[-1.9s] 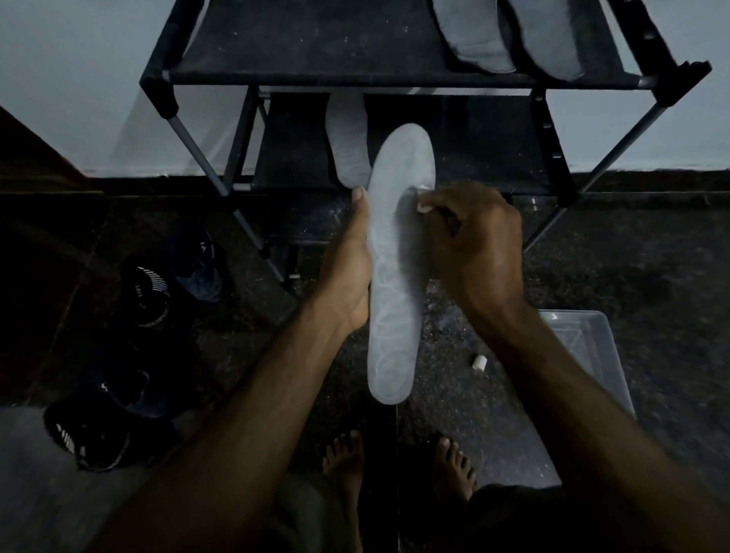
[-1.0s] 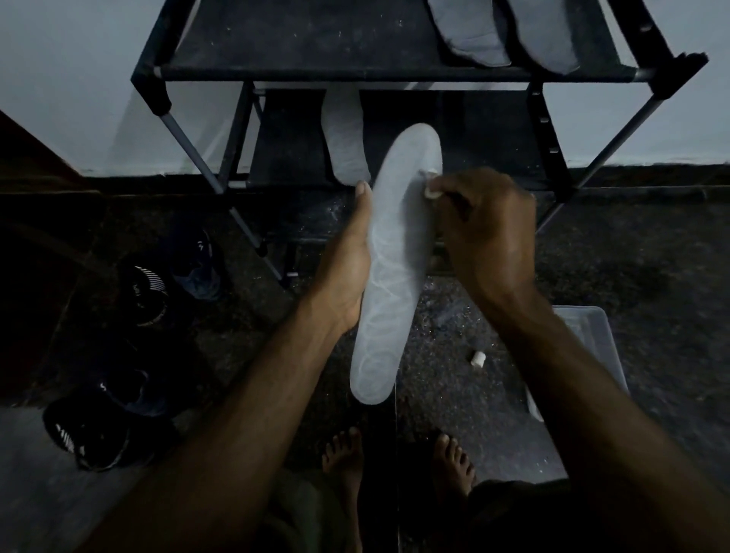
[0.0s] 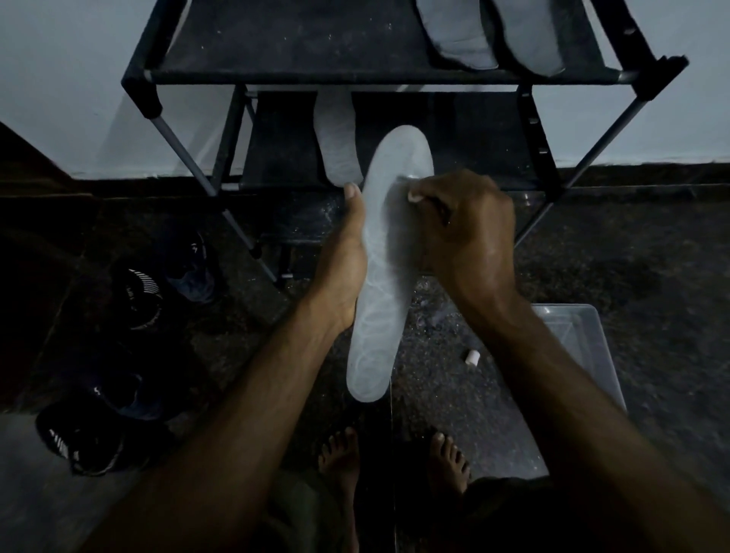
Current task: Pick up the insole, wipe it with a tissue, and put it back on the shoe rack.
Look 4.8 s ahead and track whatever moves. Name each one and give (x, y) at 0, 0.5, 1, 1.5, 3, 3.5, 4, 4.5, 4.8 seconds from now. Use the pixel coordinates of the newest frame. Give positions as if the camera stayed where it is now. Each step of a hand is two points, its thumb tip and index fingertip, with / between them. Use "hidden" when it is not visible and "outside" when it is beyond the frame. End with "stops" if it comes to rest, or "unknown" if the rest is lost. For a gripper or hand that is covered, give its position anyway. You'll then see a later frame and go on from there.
gray shoe insole: (388, 260) (381, 252) (381, 253) (369, 248) (377, 261) (391, 267) (399, 268) (391, 267) (401, 269)
crumpled white tissue: (413, 190) (426, 182) (394, 198) (363, 223) (366, 213) (402, 203) (412, 198) (380, 208) (423, 192)
left hand: (353, 185)/(401, 202) (333, 183)/(387, 193) (329, 186)/(389, 191) (318, 188)/(378, 189) (337, 196)/(391, 200) (354, 199)/(404, 206) (363, 200)/(415, 207) (358, 204)/(404, 203) (373, 204)/(425, 211)
right hand: (418, 189)/(410, 193) (431, 181)/(428, 171) (403, 202)/(394, 197) (370, 221)/(361, 227) (372, 215)/(364, 210) (407, 204)/(396, 203) (416, 199)/(407, 198) (391, 204)/(378, 206) (434, 190)/(420, 188)

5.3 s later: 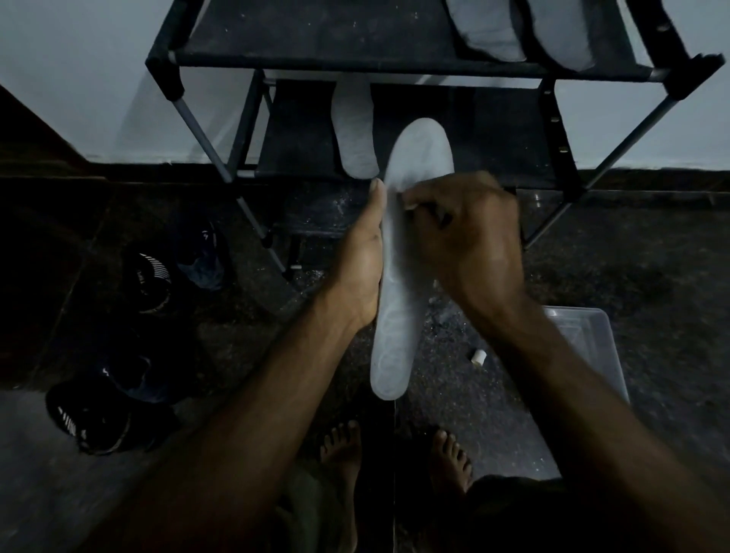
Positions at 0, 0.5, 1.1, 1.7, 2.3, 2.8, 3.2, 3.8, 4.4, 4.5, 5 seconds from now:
gray shoe insole: (405, 258) (391, 255) (397, 246) (407, 252) (385, 260) (381, 257) (380, 253) (381, 255) (381, 249) (394, 252) (400, 259)
crumpled white tissue: (405, 202) (378, 214) (404, 204) (421, 201) (363, 232) (363, 233) (365, 238) (368, 233) (383, 225) (416, 206) (414, 204)
left hand: (378, 187)/(427, 198) (367, 182)/(412, 192) (362, 182)/(414, 195) (375, 183)/(419, 195) (359, 179)/(404, 196) (360, 178)/(405, 196) (359, 175)/(398, 195) (356, 179)/(399, 198) (349, 180)/(386, 194) (359, 181)/(398, 194) (376, 183)/(412, 200)
right hand: (418, 197)/(404, 199) (393, 212)/(376, 217) (414, 202)/(403, 201) (432, 198)/(419, 197) (383, 236)/(365, 237) (386, 235)/(372, 238) (380, 235)/(368, 241) (383, 231)/(371, 233) (393, 217)/(389, 236) (430, 200)/(419, 219) (425, 198)/(414, 207)

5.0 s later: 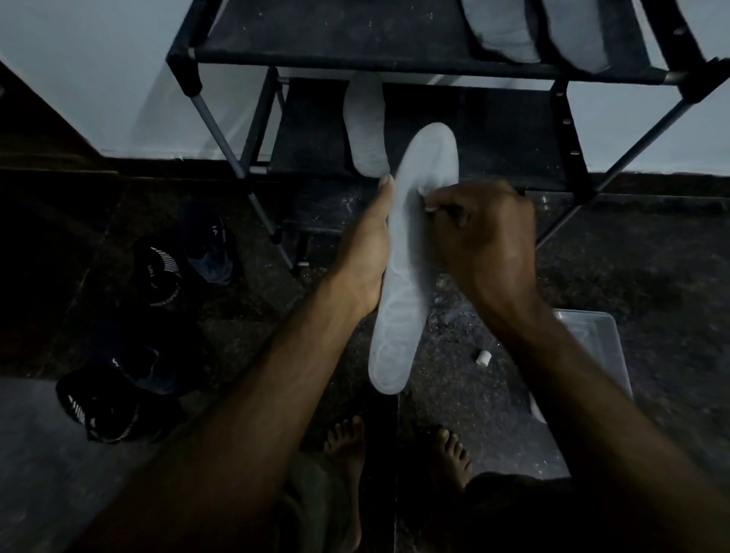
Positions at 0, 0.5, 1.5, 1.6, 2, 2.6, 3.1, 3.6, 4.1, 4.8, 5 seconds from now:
gray shoe insole: (411, 257) (404, 259) (413, 262) (423, 264) (416, 268) (427, 273) (426, 274) (405, 256) (412, 254) (386, 221) (387, 220)
crumpled white tissue: (427, 202) (396, 213) (431, 192) (456, 182) (431, 187) (466, 170) (481, 172) (445, 186) (441, 185) (428, 214) (412, 229)
left hand: (389, 181)/(423, 198) (390, 178)/(422, 198) (403, 184)/(427, 199) (411, 188)/(436, 203) (417, 184)/(435, 203) (429, 200)/(446, 215) (427, 196)/(440, 211) (387, 179)/(417, 193) (394, 175)/(425, 188) (327, 148)/(390, 167) (327, 161)/(400, 165)
right hand: (437, 196)/(426, 204) (411, 206)/(395, 218) (446, 182)/(430, 198) (468, 177)/(451, 188) (450, 183)/(434, 194) (487, 174)/(469, 178) (499, 169)/(484, 178) (456, 182)/(442, 184) (452, 184)/(440, 182) (429, 214)/(432, 198) (414, 232)/(412, 217)

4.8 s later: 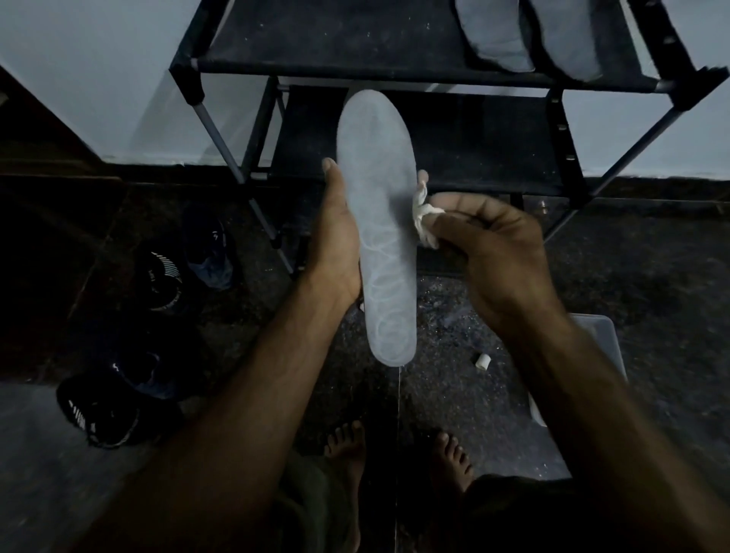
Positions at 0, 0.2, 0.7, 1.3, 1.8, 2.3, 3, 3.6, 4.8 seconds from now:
gray shoe insole: (384, 226) (386, 226) (389, 218) (399, 190) (403, 190) (399, 196) (417, 206) (409, 217) (431, 228)
crumpled white tissue: (425, 219) (410, 234) (416, 222) (429, 202) (404, 210) (384, 223) (432, 205) (381, 239) (425, 192)
left hand: (327, 155)/(388, 173) (326, 167)/(399, 171) (360, 203)/(415, 218) (367, 181)/(409, 193) (376, 185)/(413, 212) (365, 179)/(411, 196) (385, 190)/(433, 199) (378, 193)/(421, 195) (407, 202)/(450, 216)
right hand: (426, 219)/(430, 204) (412, 237)/(410, 223) (421, 224)/(418, 214) (434, 199)/(431, 189) (423, 209)/(409, 209) (400, 225)/(389, 222) (435, 203)/(429, 199) (389, 237)/(380, 229) (430, 191)/(424, 185)

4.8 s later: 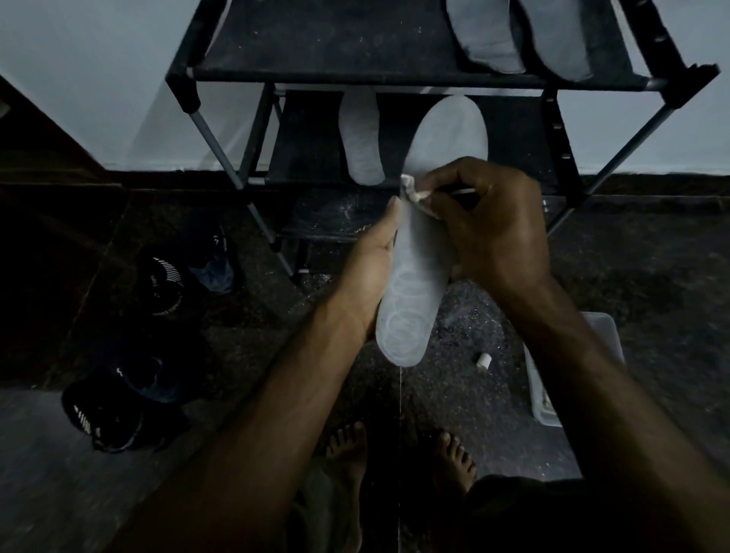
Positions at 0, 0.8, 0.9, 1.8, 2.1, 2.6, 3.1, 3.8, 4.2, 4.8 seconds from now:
gray shoe insole: (424, 230) (414, 224) (425, 228) (431, 233) (423, 234) (438, 235) (437, 234) (400, 205) (387, 194) (392, 186)
crumpled white tissue: (416, 195) (416, 217) (459, 184) (446, 183) (406, 213) (422, 192) (443, 185) (467, 163) (382, 234) (398, 218)
left hand: (400, 205)/(443, 218) (387, 193)/(436, 212) (395, 196)/(447, 219) (404, 205)/(455, 224) (398, 206)/(445, 221) (410, 209)/(460, 230) (413, 203)/(459, 227) (365, 177)/(415, 196) (347, 177)/(415, 184) (357, 175)/(428, 182)
right hand: (422, 193)/(415, 188) (430, 218)/(424, 215) (463, 188)/(456, 176) (449, 184)/(447, 180) (418, 214)/(409, 212) (435, 189)/(427, 183) (450, 184)/(446, 179) (469, 170)/(476, 145) (394, 235)/(382, 224) (405, 218)/(399, 212)

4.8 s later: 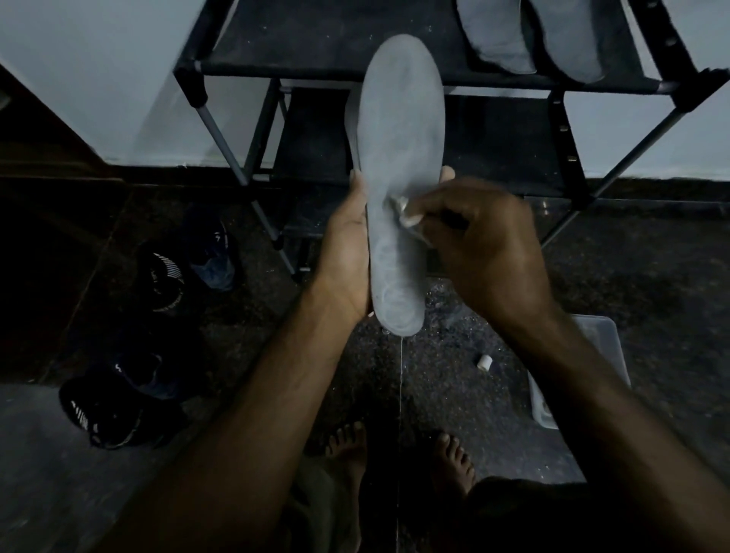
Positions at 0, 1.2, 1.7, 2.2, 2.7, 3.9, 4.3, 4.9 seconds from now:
gray shoe insole: (401, 185) (391, 185) (397, 183) (408, 190) (415, 190) (394, 187) (382, 181) (391, 188)
crumpled white tissue: (408, 217) (389, 246) (383, 245) (388, 227) (392, 224) (447, 198) (390, 260) (418, 210)
left hand: (367, 172)/(437, 181) (356, 170)/(428, 180) (366, 169)/(438, 185) (375, 179)/(428, 185) (382, 184)/(435, 187) (359, 173)/(414, 183) (349, 169)/(430, 184) (358, 176)/(425, 184)
right hand: (415, 216)/(409, 210) (395, 244)/(389, 239) (385, 238)/(379, 234) (392, 224)/(386, 217) (392, 223)/(386, 215) (453, 204)/(450, 186) (399, 259)/(390, 244) (423, 214)/(415, 207)

